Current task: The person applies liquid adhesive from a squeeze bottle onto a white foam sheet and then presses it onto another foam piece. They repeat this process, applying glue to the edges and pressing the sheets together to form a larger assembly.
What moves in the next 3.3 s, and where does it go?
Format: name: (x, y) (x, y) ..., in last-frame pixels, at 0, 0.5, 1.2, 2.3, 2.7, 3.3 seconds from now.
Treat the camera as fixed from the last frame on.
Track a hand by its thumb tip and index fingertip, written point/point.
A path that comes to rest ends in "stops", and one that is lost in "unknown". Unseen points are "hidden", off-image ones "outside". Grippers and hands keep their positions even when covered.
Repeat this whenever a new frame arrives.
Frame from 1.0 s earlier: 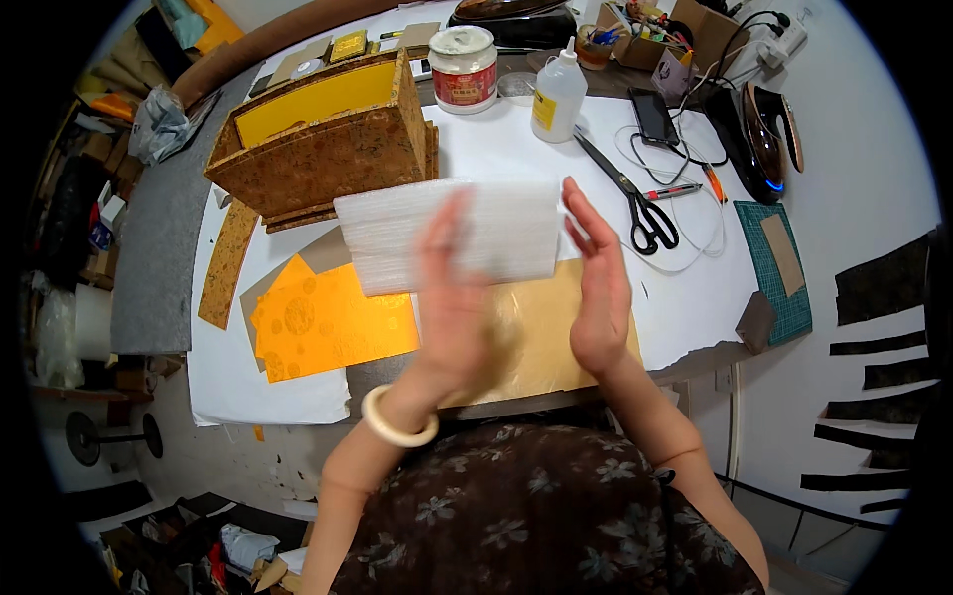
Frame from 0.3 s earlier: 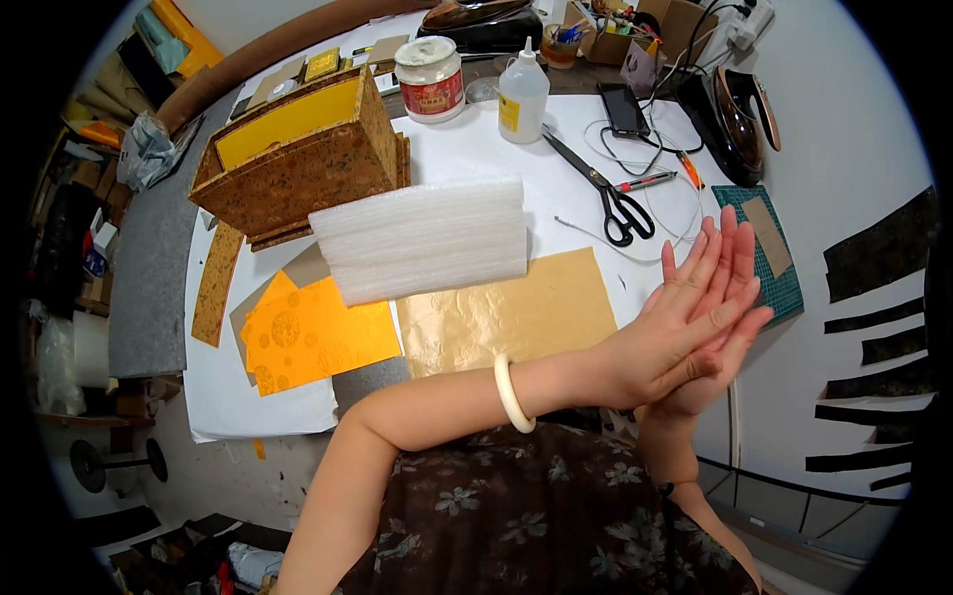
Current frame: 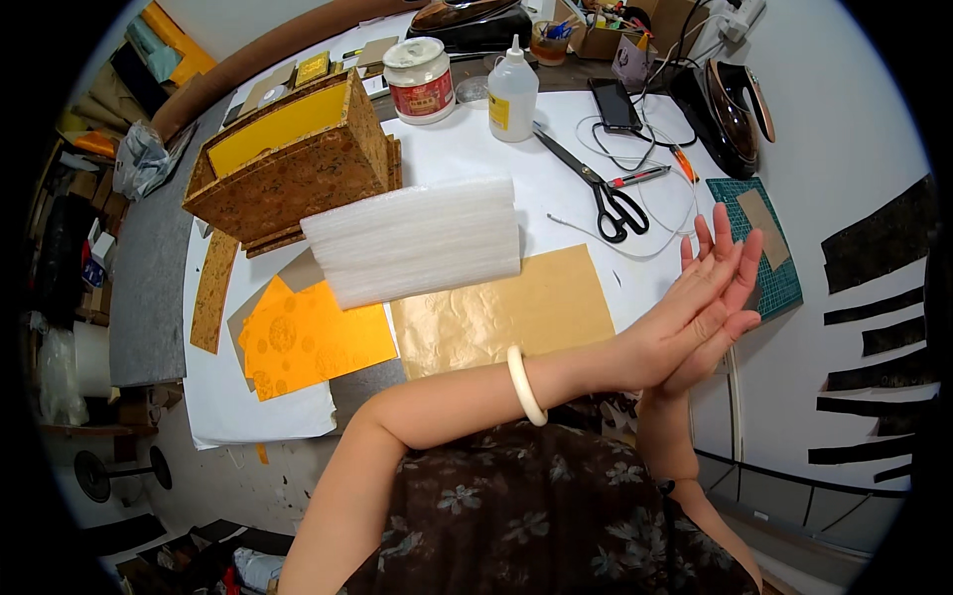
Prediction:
left hand: (742, 336)/(755, 265) (729, 322)/(737, 264) (753, 377)/(781, 304) (768, 414)/(806, 347) (786, 405)/(813, 333) (753, 398)/(794, 338)
right hand: (773, 316)/(750, 225) (766, 308)/(741, 231) (810, 365)/(799, 280) (823, 414)/(821, 331) (817, 408)/(812, 326) (822, 396)/(806, 316)

